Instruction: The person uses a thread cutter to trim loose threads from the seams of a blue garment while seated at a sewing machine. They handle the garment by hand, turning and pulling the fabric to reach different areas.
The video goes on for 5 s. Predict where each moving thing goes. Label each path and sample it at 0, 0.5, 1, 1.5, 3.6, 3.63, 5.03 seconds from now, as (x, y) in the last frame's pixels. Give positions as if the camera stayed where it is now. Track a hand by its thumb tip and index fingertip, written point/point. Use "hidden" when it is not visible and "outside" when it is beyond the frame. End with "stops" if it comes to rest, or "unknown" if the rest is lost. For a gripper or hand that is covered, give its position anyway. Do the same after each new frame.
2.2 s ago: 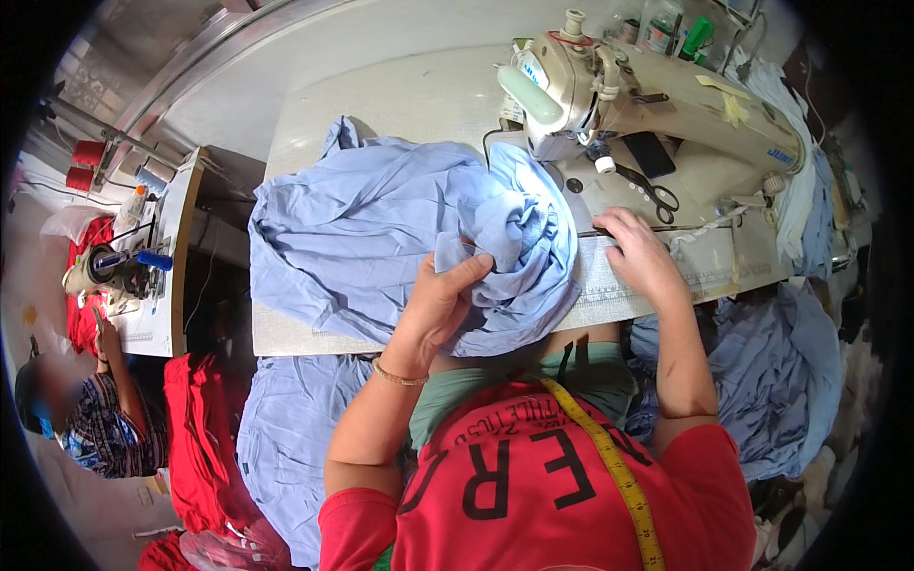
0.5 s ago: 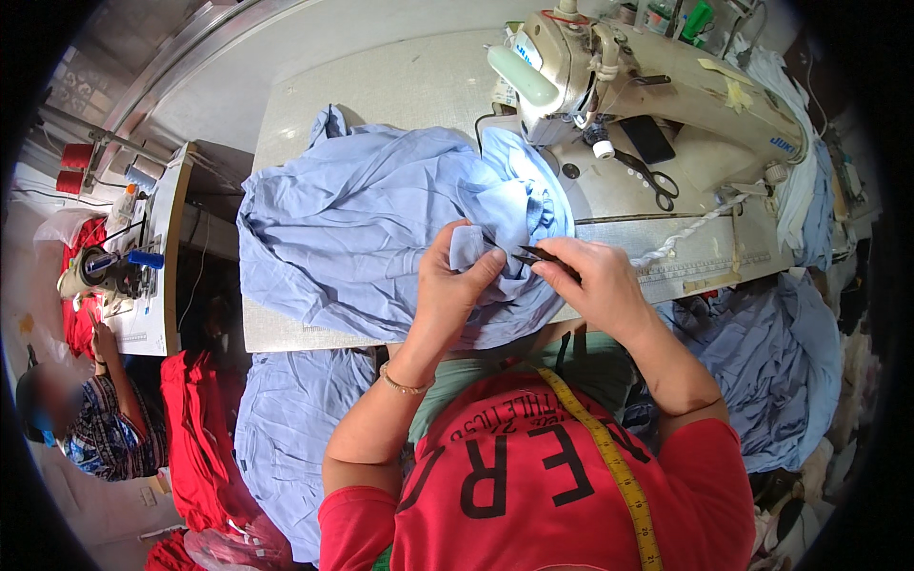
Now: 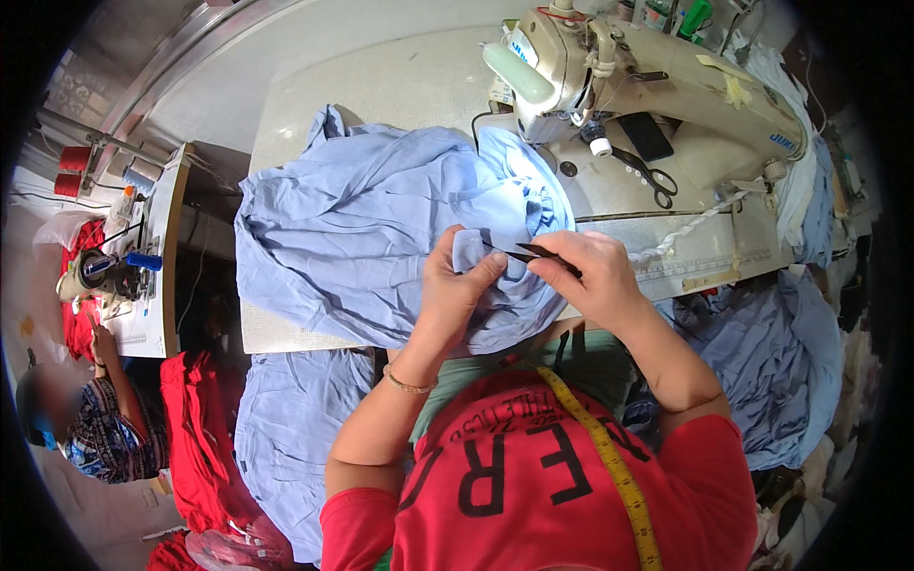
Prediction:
black thread snips: (548, 257) (547, 241) (542, 253) (581, 248) (557, 264) (557, 264) (548, 264)
left hand: (503, 259)/(492, 238) (508, 257)/(492, 228) (512, 263)/(487, 228) (501, 253)/(481, 222) (513, 257)/(486, 220) (513, 256)/(486, 219) (511, 260)/(496, 228)
right hand: (535, 266)/(538, 246) (528, 258)/(531, 226) (529, 260)/(539, 251) (553, 269)/(560, 270) (545, 272)/(566, 263) (546, 272)/(566, 264) (533, 275)/(545, 265)

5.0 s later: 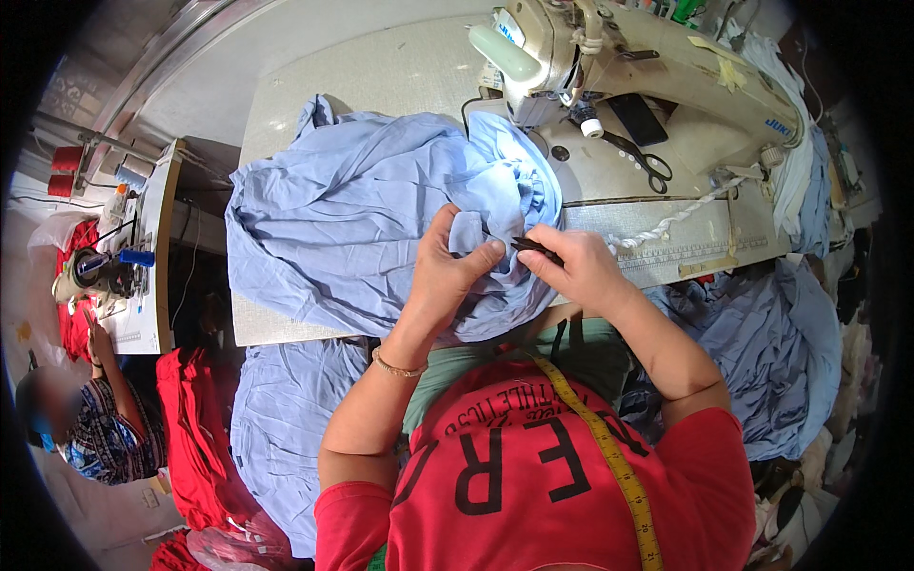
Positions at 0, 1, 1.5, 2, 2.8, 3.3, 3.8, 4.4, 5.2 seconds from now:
black thread snips: (540, 250) (527, 249) (533, 250) (526, 248) (541, 246) (523, 227) (535, 238) (544, 241) (537, 233)
left hand: (502, 246)/(486, 214) (493, 230)/(504, 234) (491, 231)/(504, 234) (494, 233)/(505, 239) (490, 231)/(502, 236) (487, 232)/(497, 229) (491, 232)/(497, 238) (482, 228)/(487, 238) (480, 225)/(492, 220)
right hand: (525, 262)/(537, 251) (522, 258)/(534, 251) (521, 257)/(535, 248) (525, 259)/(541, 253) (521, 260)/(532, 243) (508, 239)/(512, 209) (513, 249)/(517, 244) (515, 254)/(519, 249) (513, 246)/(518, 233)

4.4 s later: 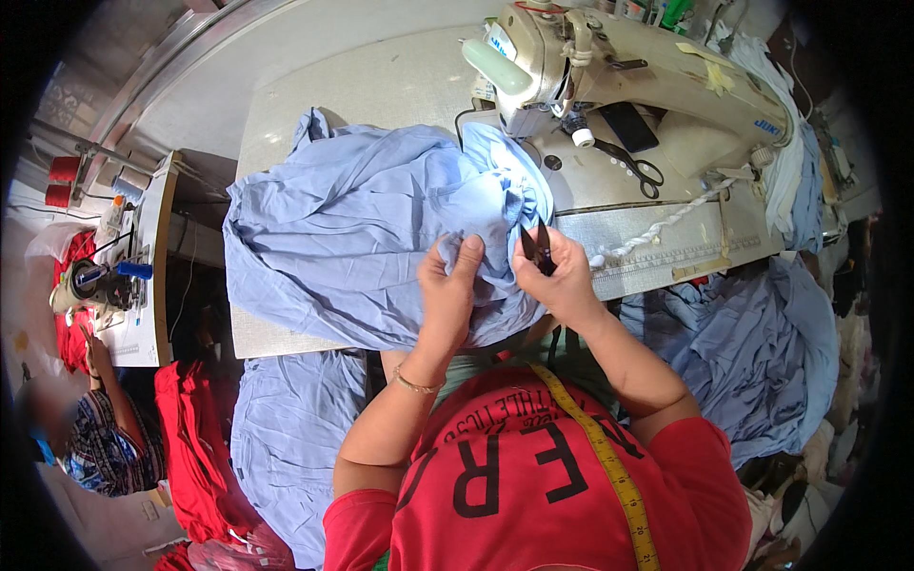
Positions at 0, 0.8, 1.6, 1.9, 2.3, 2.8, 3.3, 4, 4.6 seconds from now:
black thread snips: (538, 250) (532, 242) (535, 252) (536, 253) (532, 254) (517, 253) stops
left hand: (477, 238)/(482, 248) (475, 235)/(487, 230) (485, 243)/(489, 230) (486, 242)/(490, 232) (485, 243)/(491, 238) stops
right hand: (511, 263)/(514, 258) (508, 256)/(513, 243) (524, 263)/(524, 241) (525, 263)/(525, 244) (522, 264)/(521, 245) (514, 265)/(523, 251) stops

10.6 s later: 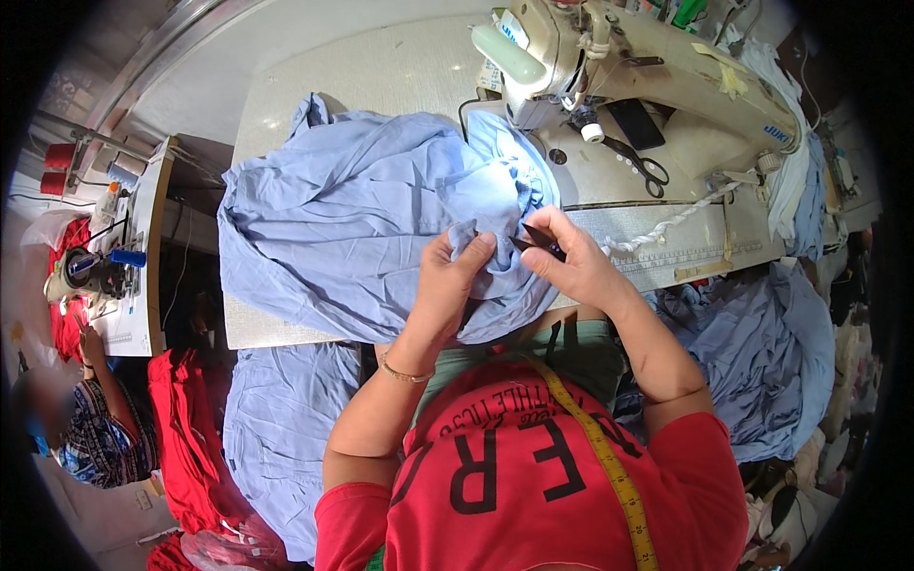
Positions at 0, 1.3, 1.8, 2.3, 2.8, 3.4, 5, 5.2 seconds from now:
black thread snips: (543, 243) (559, 216) (567, 202) (615, 242) (632, 234) (572, 275) (516, 237) (513, 242)
left hand: (490, 238)/(494, 234) (485, 238)/(493, 234) (463, 234)/(464, 237) (439, 230)/(443, 216) (442, 232)/(448, 222) (468, 254)/(466, 235) (447, 227)/(451, 209) (446, 228)/(448, 214)
right hand: (520, 258)/(528, 240) (535, 229)/(538, 232) (540, 213)/(546, 210) (584, 244)/(593, 228) (595, 235)/(598, 245) (555, 278)/(553, 266) (503, 251)/(510, 235) (502, 250)/(507, 236)

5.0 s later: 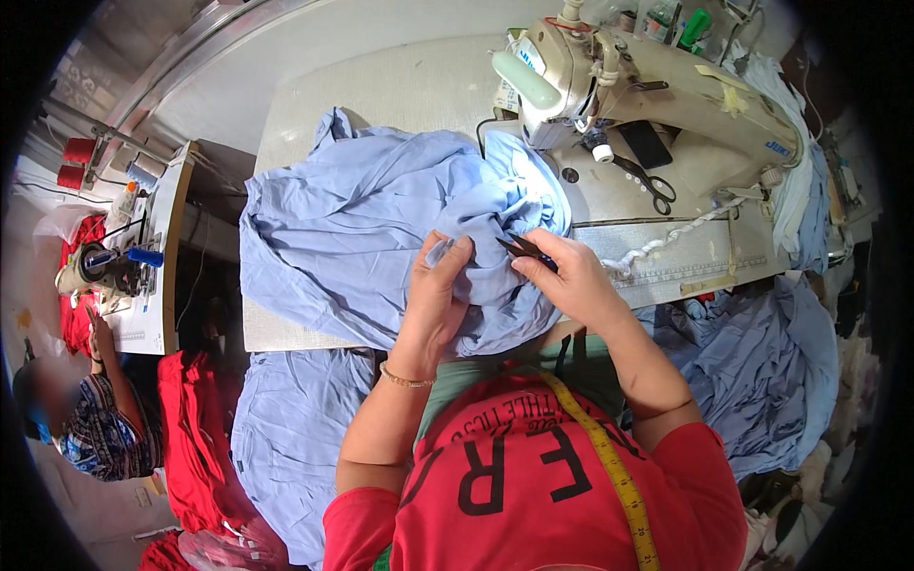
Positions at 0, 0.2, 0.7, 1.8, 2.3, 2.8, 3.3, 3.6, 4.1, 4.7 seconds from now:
black thread snips: (530, 251) (527, 256) (527, 254) (526, 250) (520, 251) (512, 250) (510, 253) (532, 250) (521, 226) (522, 259)
left hand: (465, 241)/(469, 224) (464, 242)/(466, 229) (473, 242)/(466, 232) (490, 246)/(473, 223) (490, 249)/(475, 223) (489, 248)/(474, 223) (490, 249)/(476, 225) (489, 247)/(474, 222) (498, 256)/(478, 217) (494, 254)/(477, 222)
right hand: (518, 265)/(524, 250) (517, 264)/(522, 251) (524, 264)/(535, 256) (524, 264)/(531, 252) (515, 264)/(526, 257) (510, 260)/(528, 255) (509, 261)/(527, 257) (513, 258)/(529, 249) (501, 241)/(503, 243) (524, 269)/(528, 251)

